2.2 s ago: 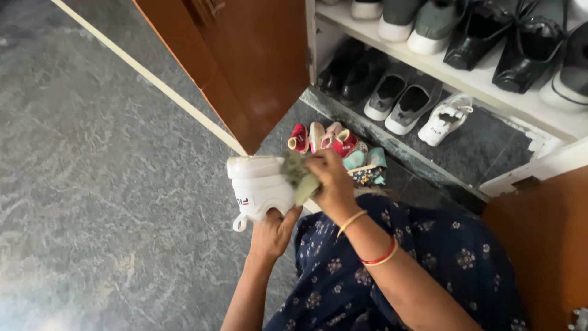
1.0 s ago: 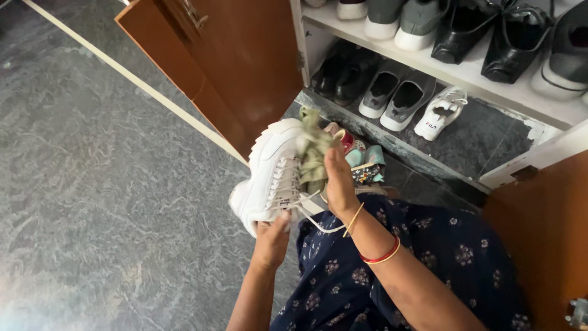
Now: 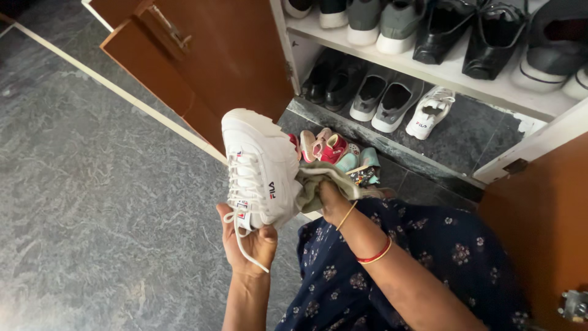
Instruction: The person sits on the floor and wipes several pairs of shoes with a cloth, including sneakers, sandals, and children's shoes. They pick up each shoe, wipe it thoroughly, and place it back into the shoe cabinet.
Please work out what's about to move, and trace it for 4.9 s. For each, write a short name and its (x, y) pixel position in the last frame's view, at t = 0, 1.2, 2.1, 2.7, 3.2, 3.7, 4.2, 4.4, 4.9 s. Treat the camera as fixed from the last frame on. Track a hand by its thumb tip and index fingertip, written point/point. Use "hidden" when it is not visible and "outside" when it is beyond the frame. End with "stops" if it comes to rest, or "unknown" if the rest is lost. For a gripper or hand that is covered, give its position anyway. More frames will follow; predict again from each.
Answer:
white FILA sneaker: (260, 168) (254, 176) (250, 180) (254, 200) (257, 193) (220, 184) (217, 187) (222, 202) (231, 211)
olive green cloth: (317, 184) (305, 182) (267, 200) (232, 171) (239, 156) (241, 214) (242, 211) (254, 220) (276, 217)
left hand: (217, 208)/(246, 187) (278, 212)/(269, 203) (293, 237)/(282, 217) (285, 238)/(272, 217) (290, 240)/(280, 220) (267, 227)/(255, 205) (263, 236)/(256, 204) (212, 225)/(225, 198) (219, 218)/(226, 198)
right hand: (311, 175)/(302, 175) (301, 182)/(296, 172) (266, 209)/(258, 190) (245, 178)/(234, 160) (257, 161)/(240, 145) (259, 226)/(245, 212) (259, 223)/(244, 208) (269, 232)/(256, 217) (275, 215)/(276, 203)

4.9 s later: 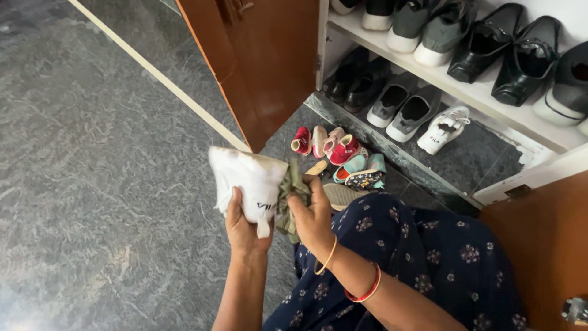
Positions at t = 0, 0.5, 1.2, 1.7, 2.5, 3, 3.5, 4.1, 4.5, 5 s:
white FILA sneaker: (246, 184) (241, 180) (231, 176) (250, 175) (272, 178) (282, 190) (278, 191) (254, 173) (269, 163) (301, 161)
olive green cloth: (291, 198) (297, 186) (294, 183) (299, 189) (296, 136) (298, 130) (298, 139) (302, 174) (299, 200) (314, 211)
left hand: (234, 188)/(242, 170) (256, 187)/(252, 172) (269, 191)/(266, 178) (288, 217)/(285, 206) (290, 222)/(285, 201) (293, 221)/(294, 204) (284, 225)/(286, 209) (279, 213)/(271, 205) (284, 208)/(282, 189) (293, 207)/(300, 189)
right hand: (291, 195)/(293, 184) (297, 191)/(303, 178) (295, 197)/(298, 181) (299, 182)/(302, 169) (296, 152)/(298, 132) (303, 145)/(304, 127) (303, 158)/(303, 139) (311, 184)/(308, 170) (288, 185)/(299, 172) (311, 169)/(302, 162)

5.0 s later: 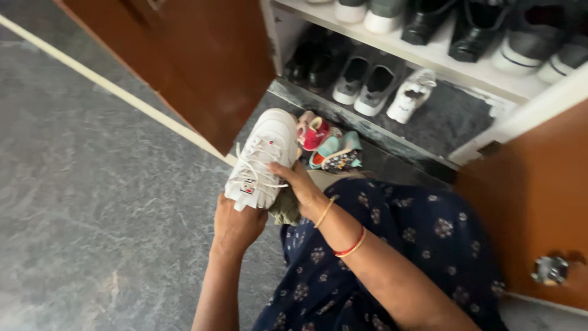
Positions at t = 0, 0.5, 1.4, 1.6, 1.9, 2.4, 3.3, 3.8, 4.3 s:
white FILA sneaker: (263, 159) (297, 143) (344, 106) (367, 98) (408, 110) (430, 115) (424, 116) (432, 110) (433, 111)
olive green cloth: (285, 207) (301, 191) (360, 150) (368, 144) (406, 150) (407, 164) (415, 152) (422, 148) (382, 130)
left hand: (264, 207)/(267, 188) (254, 192)/(230, 170) (314, 142)/(312, 135) (342, 133)/(343, 131) (394, 129)/(378, 132) (414, 133)/(404, 135) (377, 119)/(384, 101) (352, 154)/(353, 142) (309, 185)/(305, 177)
right hand: (272, 166)/(265, 160) (309, 145)/(297, 139) (366, 119)/(370, 119) (375, 128)/(379, 118) (403, 132)/(415, 113) (409, 139)/(421, 136) (428, 126)/(435, 117) (428, 123)/(440, 119) (379, 112)/(382, 108)

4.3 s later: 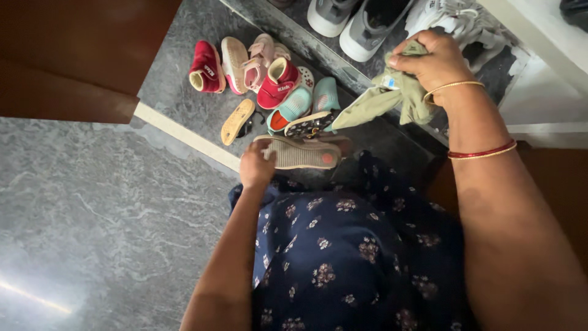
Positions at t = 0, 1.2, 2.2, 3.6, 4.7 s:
olive green cloth: (390, 94) (339, 143) (216, 211) (227, 154) (244, 169)
tan sandal with pink strap: (296, 154) (193, 232) outside outside hidden
tan sandal with pink strap: (336, 145) (240, 187) hidden hidden (241, 181)
left hand: (276, 153)/(270, 141) (199, 211)/(192, 198) (147, 248)/(188, 217) (179, 248)/(221, 214) (150, 321)/(111, 205)
right hand: (390, 62)/(396, 55) (328, 103)/(333, 93) (199, 195)/(207, 172) (237, 158)/(236, 133) (228, 170)/(235, 136)

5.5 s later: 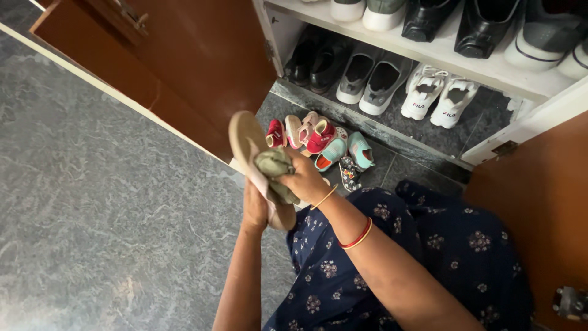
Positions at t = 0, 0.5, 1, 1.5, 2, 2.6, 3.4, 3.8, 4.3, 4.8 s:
olive green cloth: (277, 172) (291, 153) (293, 207) (312, 178) (400, 142) (459, 136) (458, 163) (463, 141) (381, 117) (378, 120)
tan sandal with pink strap: (260, 170) (273, 180) (229, 158) (287, 121) (385, 100) (474, 107) (486, 130) (483, 113) (463, 116) (463, 116)
grey slip-on shoe with white sole: (385, 85) (385, 85) (385, 85) (385, 85) (385, 85) (385, 85) (385, 85) (385, 85) (374, 80) (380, 79)
left hand: (258, 175)/(264, 165) (265, 183)/(270, 165) (212, 162)/(227, 143) (281, 157)/(287, 150) (387, 135)/(380, 123) (456, 128)/(443, 119) (461, 130)/(449, 122) (452, 124)/(437, 117) (368, 102)/(349, 96) (364, 99)/(357, 87)
right hand: (274, 177)/(269, 155) (286, 155)/(288, 137) (269, 184)/(265, 173) (297, 158)/(302, 139) (392, 130)/(390, 128) (468, 120)/(478, 119) (491, 137)/(496, 144) (479, 100)/(488, 104) (378, 110)/(386, 96) (370, 113)/(387, 101)

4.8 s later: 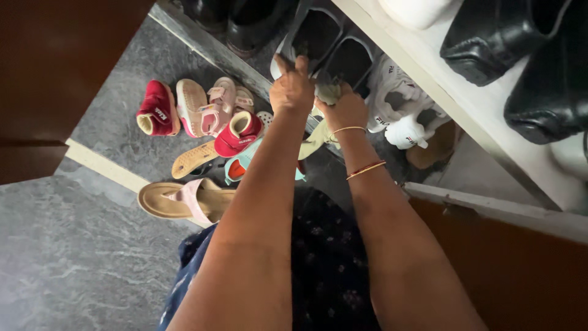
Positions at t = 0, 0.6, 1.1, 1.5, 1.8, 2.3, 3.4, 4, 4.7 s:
white FILA sneaker: (415, 127) (415, 127) (415, 127) (415, 127) (415, 127) (415, 127) (415, 127) (419, 117) (396, 73)
white FILA sneaker: (395, 97) (395, 97) (395, 97) (395, 97) (395, 97) (395, 97) (393, 72) (391, 90) (364, 56)
olive green cloth: (323, 112) (321, 113) (331, 69) (306, 56) (315, 48) (326, 90) (363, 102) (389, 152) (364, 115)
grey slip-on shoe with white sole: (347, 64) (341, 67) (324, 39) (293, 29) (300, 29) (312, 32) stops
grey slip-on shoe with white sole: (307, 41) (300, 37) (281, 48) (276, 59) (284, 61) stops
left hand: (309, 77)/(301, 52) (287, 66)/(282, 50) (293, 84)/(284, 41) (287, 93)/(273, 49) (302, 88)/(274, 32) (308, 80)/(277, 31) (307, 83)/(299, 80) (390, 123)/(395, 110) (358, 88)/(366, 66)
right hand: (315, 100)/(340, 85) (320, 98)/(339, 86) (330, 55)/(360, 41) (305, 49)/(326, 23) (311, 46)/(335, 12) (333, 69)/(332, 63) (400, 74)/(433, 67) (406, 131)/(415, 127) (380, 94)/(391, 69)

